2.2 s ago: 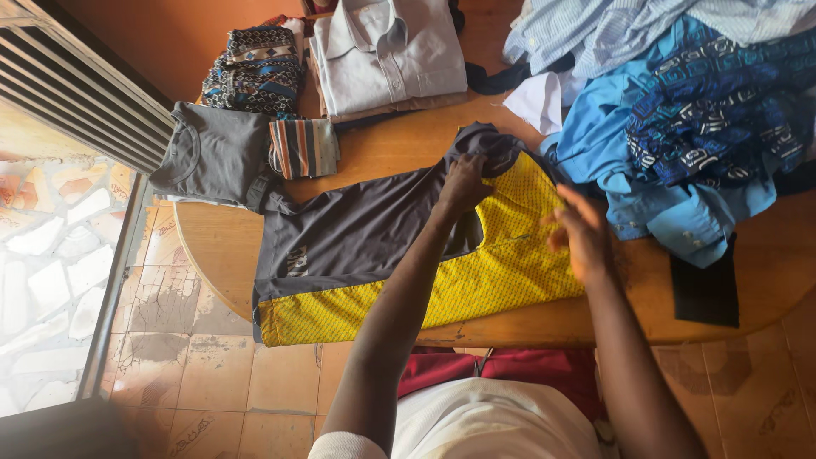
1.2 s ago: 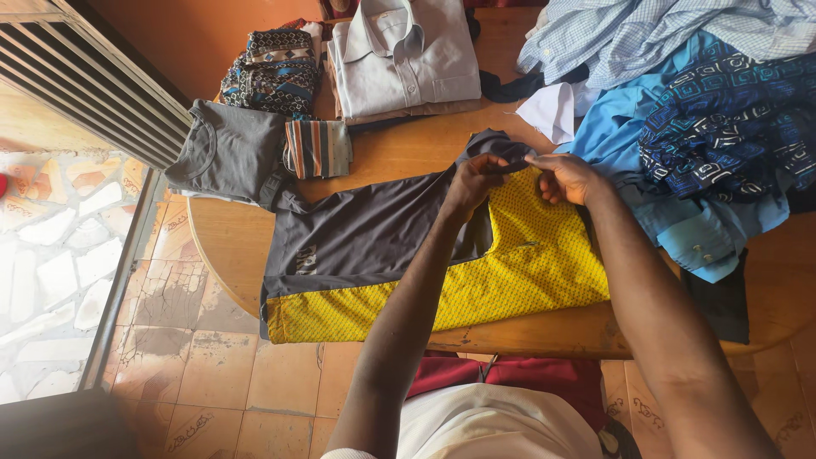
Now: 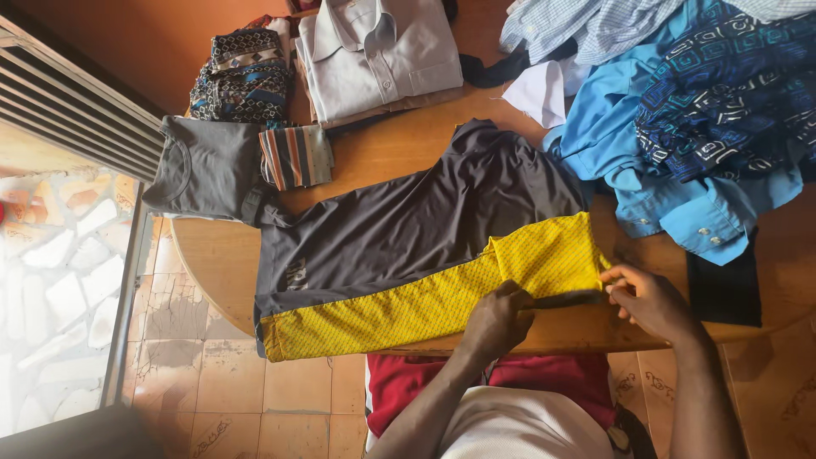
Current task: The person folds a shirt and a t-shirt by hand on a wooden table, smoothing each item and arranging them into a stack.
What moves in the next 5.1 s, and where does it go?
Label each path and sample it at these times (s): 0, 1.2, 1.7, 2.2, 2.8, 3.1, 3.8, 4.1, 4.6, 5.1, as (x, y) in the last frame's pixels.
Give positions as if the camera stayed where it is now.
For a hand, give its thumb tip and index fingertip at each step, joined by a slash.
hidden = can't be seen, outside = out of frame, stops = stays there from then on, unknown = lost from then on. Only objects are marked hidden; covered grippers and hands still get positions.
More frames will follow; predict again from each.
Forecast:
dark gray and yellow sports t-shirt: (431, 255) (430, 251) (435, 279) (435, 282) (452, 261) (449, 262) (446, 264) (446, 284) (438, 287) (454, 287)
left hand: (533, 312)/(534, 305) (439, 266)/(415, 236) (313, 279)/(279, 265) (294, 229)/(293, 209) (294, 202)/(297, 186) (297, 194)/(288, 197) (285, 213)/(279, 205) (271, 263)/(272, 257) (274, 251)/(272, 235) (277, 250)/(271, 243)
right hand: (608, 295)/(601, 283) (533, 261)/(534, 233) (552, 316)/(561, 286) (549, 204)/(551, 198) (516, 159)/(506, 144) (550, 135)/(552, 105) (568, 153)/(563, 115) (615, 253)/(592, 230) (577, 233)/(571, 219) (584, 221)/(580, 212)

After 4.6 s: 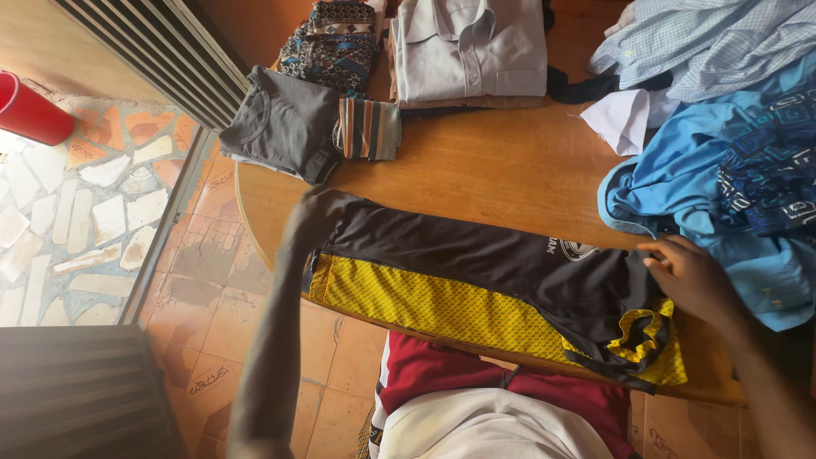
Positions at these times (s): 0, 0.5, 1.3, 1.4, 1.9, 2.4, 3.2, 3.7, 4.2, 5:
left hand: (342, 211)/(343, 197) (341, 212)/(336, 205) (331, 201)/(318, 191) (345, 218)/(339, 203) (346, 250)/(349, 245) (321, 211)/(331, 197) (314, 201)/(318, 210) (305, 197)/(294, 205) (317, 234)/(302, 222) (373, 223)/(337, 200)
right hand: (646, 265)/(641, 250) (650, 255)/(648, 245) (643, 255)/(651, 240) (644, 262)/(655, 247) (542, 302)/(538, 278) (522, 257)/(524, 248) (460, 224)/(463, 219) (454, 239)/(460, 215) (427, 280)/(420, 262) (429, 273)/(437, 231)

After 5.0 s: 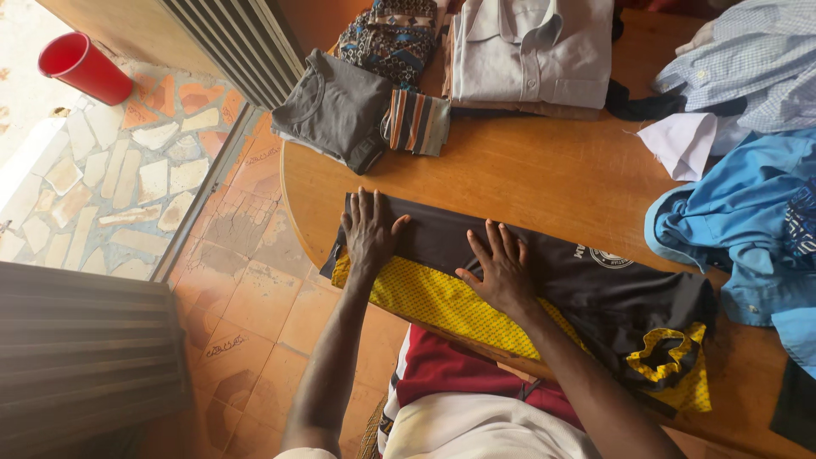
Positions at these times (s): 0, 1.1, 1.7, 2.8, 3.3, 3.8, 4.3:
left hand: (408, 215)/(374, 188) (543, 299)/(559, 291) (666, 394)/(655, 373) (655, 402)/(656, 391) (656, 388)/(676, 372) (634, 279)/(617, 269) (638, 283)/(643, 272)
right hand: (459, 271)/(472, 230) (690, 344)/(710, 333) (726, 371)/(715, 354) (730, 405)/(717, 390) (729, 404)/(714, 400) (706, 315)/(712, 300) (707, 303)/(711, 285)

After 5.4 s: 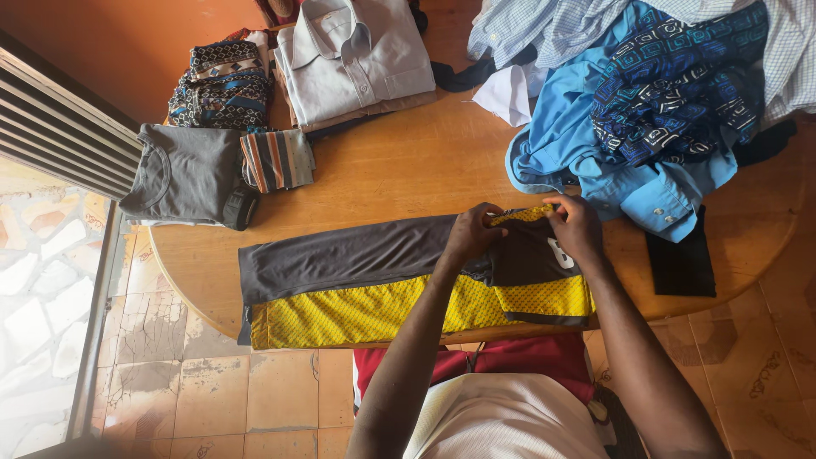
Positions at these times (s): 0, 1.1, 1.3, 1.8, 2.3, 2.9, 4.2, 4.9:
left hand: (504, 233)/(497, 211) (495, 224)/(490, 218) (495, 223)/(490, 219) (493, 223)/(491, 219) (499, 220)/(494, 201) (519, 248)/(499, 212) (261, 275)/(231, 256) (240, 294)/(219, 318)
right hand: (550, 216)/(550, 203) (557, 201)/(559, 191) (547, 211)/(549, 190) (548, 207)/(550, 195) (544, 220)/(543, 205) (525, 253)/(538, 214) (523, 263)/(537, 230) (527, 263)/(539, 228)

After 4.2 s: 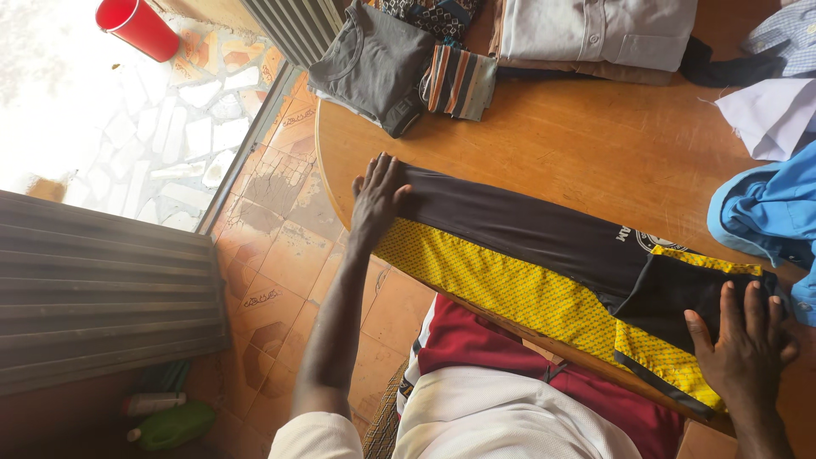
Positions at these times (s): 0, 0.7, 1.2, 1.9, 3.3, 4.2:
dark gray and yellow sports t-shirt: (555, 274) (552, 272) (558, 269) (561, 271) (564, 268) (602, 293)
left hand: (410, 186)/(391, 157) (382, 195)/(353, 205) (404, 197)/(373, 195) (391, 203)/(380, 209) (383, 186)/(387, 190) (546, 292)/(543, 252)

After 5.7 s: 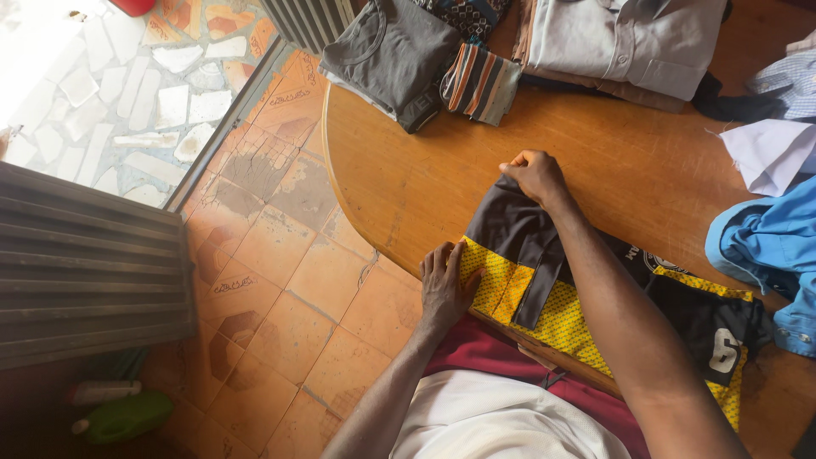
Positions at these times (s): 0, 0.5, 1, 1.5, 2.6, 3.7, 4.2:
dark gray and yellow sports t-shirt: (606, 296) (598, 299) (605, 299) (617, 301) (619, 301) (626, 303) (626, 301)
left hand: (483, 271)/(461, 241) (486, 197)/(480, 175) (510, 177)/(494, 175) (510, 197)/(504, 190) (527, 301)/(522, 298) (499, 272)/(498, 260) (516, 299)/(491, 256)
right hand: (505, 166)/(515, 171) (534, 212)/(550, 205) (556, 223)/(573, 216) (565, 219)/(571, 202) (562, 251)/(556, 243) (534, 237)/(540, 215) (495, 230)/(511, 183)

